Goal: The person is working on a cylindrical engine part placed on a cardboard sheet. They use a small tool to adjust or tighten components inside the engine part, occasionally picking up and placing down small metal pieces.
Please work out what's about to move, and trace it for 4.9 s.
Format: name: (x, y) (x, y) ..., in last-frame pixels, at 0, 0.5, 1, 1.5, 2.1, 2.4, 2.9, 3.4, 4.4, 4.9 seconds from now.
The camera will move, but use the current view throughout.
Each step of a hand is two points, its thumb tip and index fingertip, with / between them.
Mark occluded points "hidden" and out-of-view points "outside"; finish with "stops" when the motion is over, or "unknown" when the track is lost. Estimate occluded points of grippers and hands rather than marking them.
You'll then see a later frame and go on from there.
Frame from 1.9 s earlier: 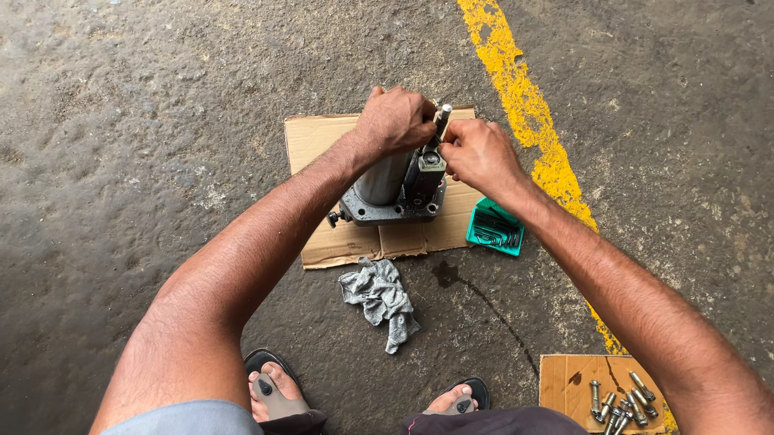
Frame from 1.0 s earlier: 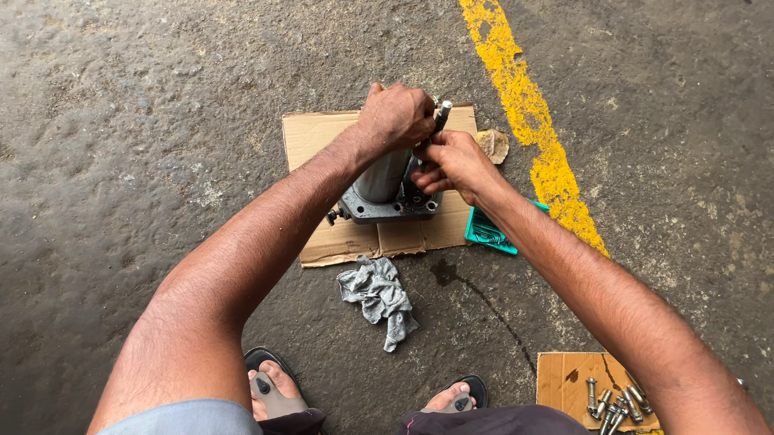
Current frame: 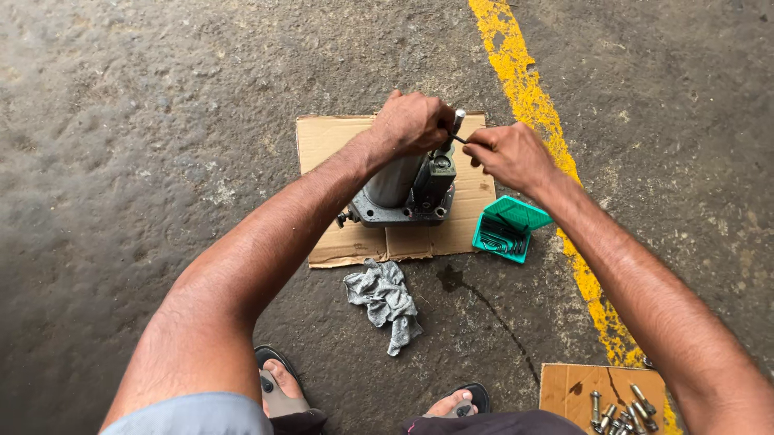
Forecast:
black L-shaped hex key: (456, 138) (448, 146) (440, 150) (439, 150) (437, 151) (439, 153) (442, 152) (446, 152) (453, 142) (454, 134)
left hand: (440, 134)/(446, 135) (444, 130)/(443, 131) (447, 129)/(446, 126) (445, 127)/(445, 125) (441, 126)/(444, 124) (446, 129)/(447, 125) (444, 130)/(445, 127) (446, 128)/(445, 126) (442, 126)/(431, 131) (440, 136)/(438, 136)
right hand: (466, 148)/(468, 153) (455, 153)/(457, 167) (454, 154)/(455, 167) (436, 148)/(431, 155) (446, 155)/(443, 161) (451, 152)/(448, 160) (444, 154)/(438, 158) (454, 155)/(454, 164) (467, 150)/(468, 146) (467, 136)/(455, 126)

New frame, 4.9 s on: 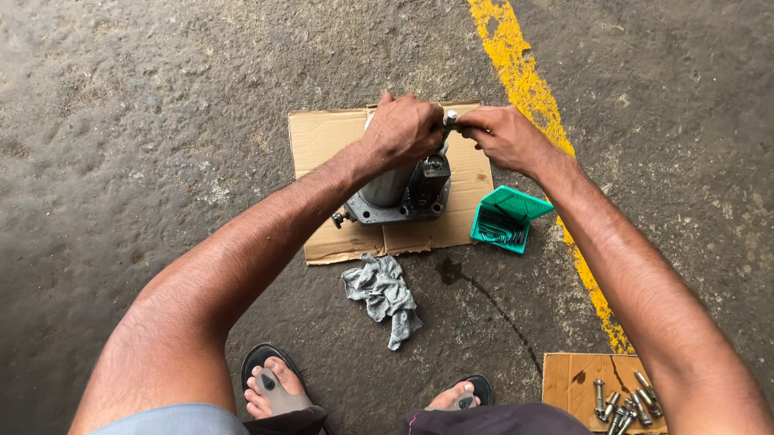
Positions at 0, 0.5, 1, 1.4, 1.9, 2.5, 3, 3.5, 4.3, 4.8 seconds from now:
black L-shaped hex key: (450, 127) (451, 138) (449, 143) (443, 147) (433, 147) (453, 135) (457, 120) (449, 131) (438, 136) (438, 138)
left hand: (436, 130)/(434, 130) (435, 130)/(435, 131) (436, 130)/(434, 129) (434, 132)/(435, 131) (431, 125)/(429, 128) (440, 118)/(436, 120) (445, 119)/(440, 119) (436, 121)/(437, 120) (432, 118)/(434, 114) (433, 115)/(434, 112)
right hand: (464, 129)/(451, 119) (465, 149)/(460, 148) (457, 154)/(454, 157) (447, 160)/(446, 170) (424, 153)/(419, 165) (458, 141)/(457, 144) (462, 126)/(456, 121) (460, 131)/(454, 150) (444, 137)/(444, 155) (443, 138)/(446, 155)

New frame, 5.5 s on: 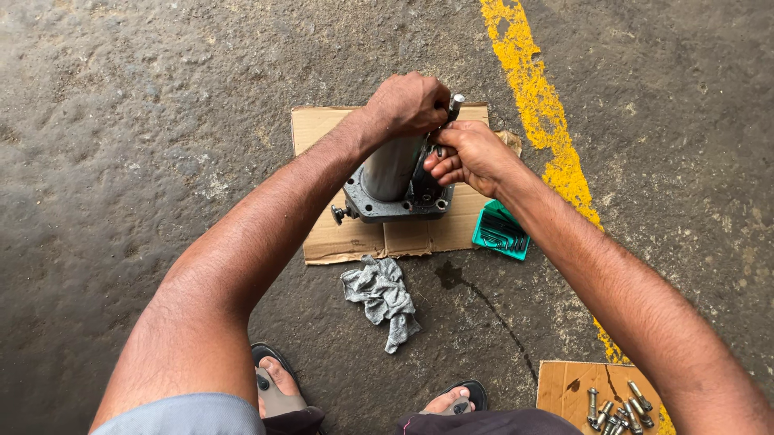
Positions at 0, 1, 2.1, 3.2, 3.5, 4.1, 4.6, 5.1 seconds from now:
black L-shaped hex key: hidden (446, 117) hidden (430, 114) (433, 112) (438, 109) (437, 107) (447, 93)
left hand: (440, 113)/(439, 109) (450, 98)/(451, 96) (448, 82)/(437, 79) (450, 84)/(425, 93) (452, 91)/(441, 87) (451, 60)/(441, 97) (438, 75)/(433, 82) (452, 95)/(443, 97)
right hand: (436, 135)/(431, 143) (444, 124)/(444, 125) (447, 107)/(443, 110) (423, 140)/(463, 90) (419, 141)/(456, 98) (451, 86)/(448, 90) (449, 98)/(453, 112) (454, 89)/(454, 91)

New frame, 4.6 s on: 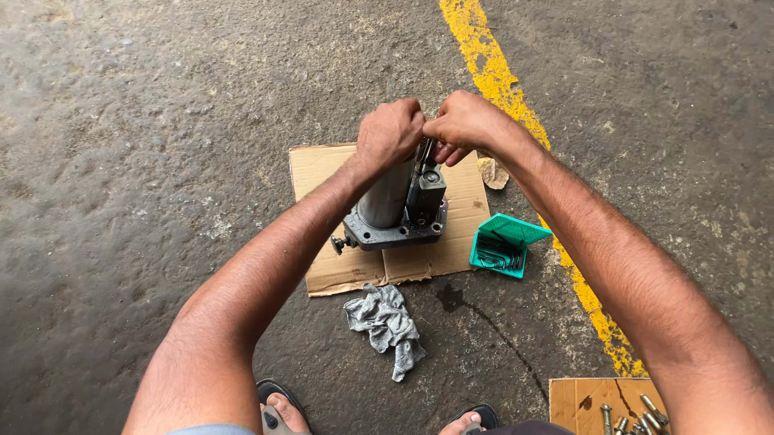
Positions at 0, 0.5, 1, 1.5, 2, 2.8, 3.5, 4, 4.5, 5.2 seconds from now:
black L-shaped hex key: (421, 138) (430, 125) (427, 122) (426, 117) hidden hidden (423, 155) (426, 158) stops
left hand: (419, 110)/(415, 115) (434, 126)/(426, 128) (420, 124)/(418, 130) (420, 117)/(413, 117) (443, 112)/(424, 119) (438, 108)/(417, 121) (432, 136)/(427, 132) (416, 146)/(419, 136) (418, 139)/(406, 148) (417, 159)/(415, 157)
right hand: (431, 130)/(436, 141) (434, 121)/(435, 122) (441, 124)/(434, 124) (438, 109)/(429, 118) (427, 157)/(435, 124) (406, 165)/(427, 135) (412, 179)/(432, 153) (412, 183)/(434, 155) (409, 176)/(434, 148) (413, 183)/(440, 151)

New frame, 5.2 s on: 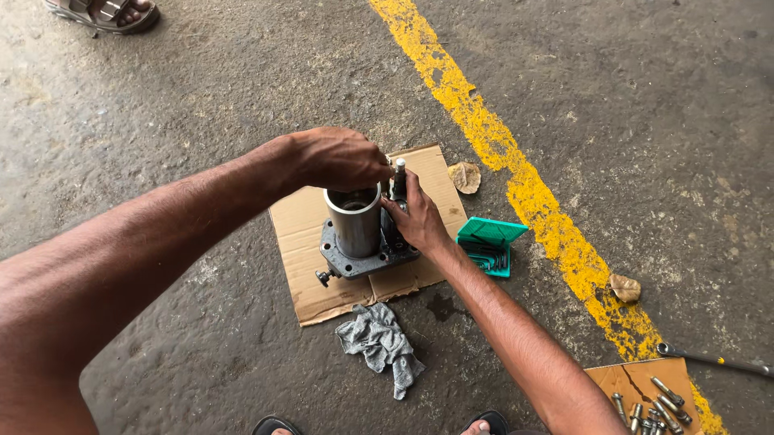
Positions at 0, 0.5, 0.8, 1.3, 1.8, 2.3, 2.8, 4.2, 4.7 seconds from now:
black L-shaped hex key: (389, 181) (393, 198) hidden hidden hidden (387, 184) (388, 194) hidden (386, 176)
left hand: (379, 178)/(377, 177) (369, 189)/(386, 185) (373, 199)/(388, 190) (396, 184)/(393, 171) (394, 164)/(384, 172) (381, 171)/(375, 159) (384, 188)/(384, 171) (395, 198)/(399, 186) (384, 161)/(366, 161)

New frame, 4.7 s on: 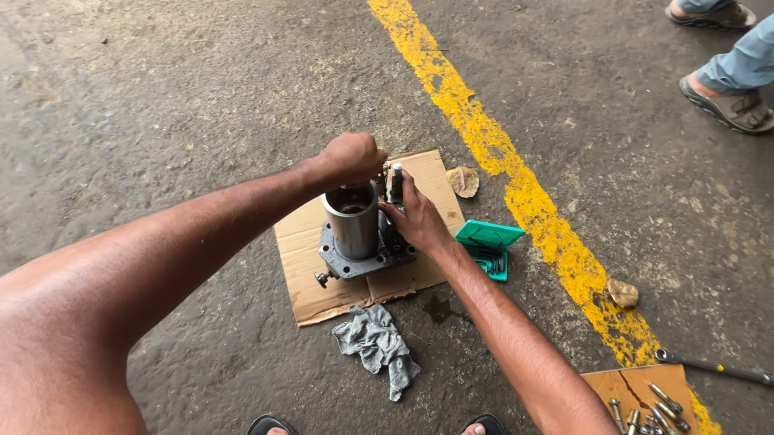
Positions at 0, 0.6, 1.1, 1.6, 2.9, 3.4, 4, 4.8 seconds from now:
black L-shaped hex key: (386, 176) (387, 179) (387, 179) (387, 176) (384, 137) stops
small dark bolt: hidden hidden hidden hidden hidden (400, 185) (448, 213) (428, 225)
left hand: (384, 162)/(367, 162) (390, 160)/(369, 171) (383, 167)/(389, 166) (387, 144)/(379, 156) (387, 153)/(395, 145) (387, 150)/(397, 138) (389, 154)/(396, 143) (387, 154)/(393, 146)
right hand: (382, 206)/(402, 168) (381, 200)/(401, 165) (381, 200)/(398, 170) (384, 204)/(398, 176) (383, 192)/(399, 187) (400, 187)/(406, 188) (446, 222)/(445, 218) (436, 227)/(434, 224)

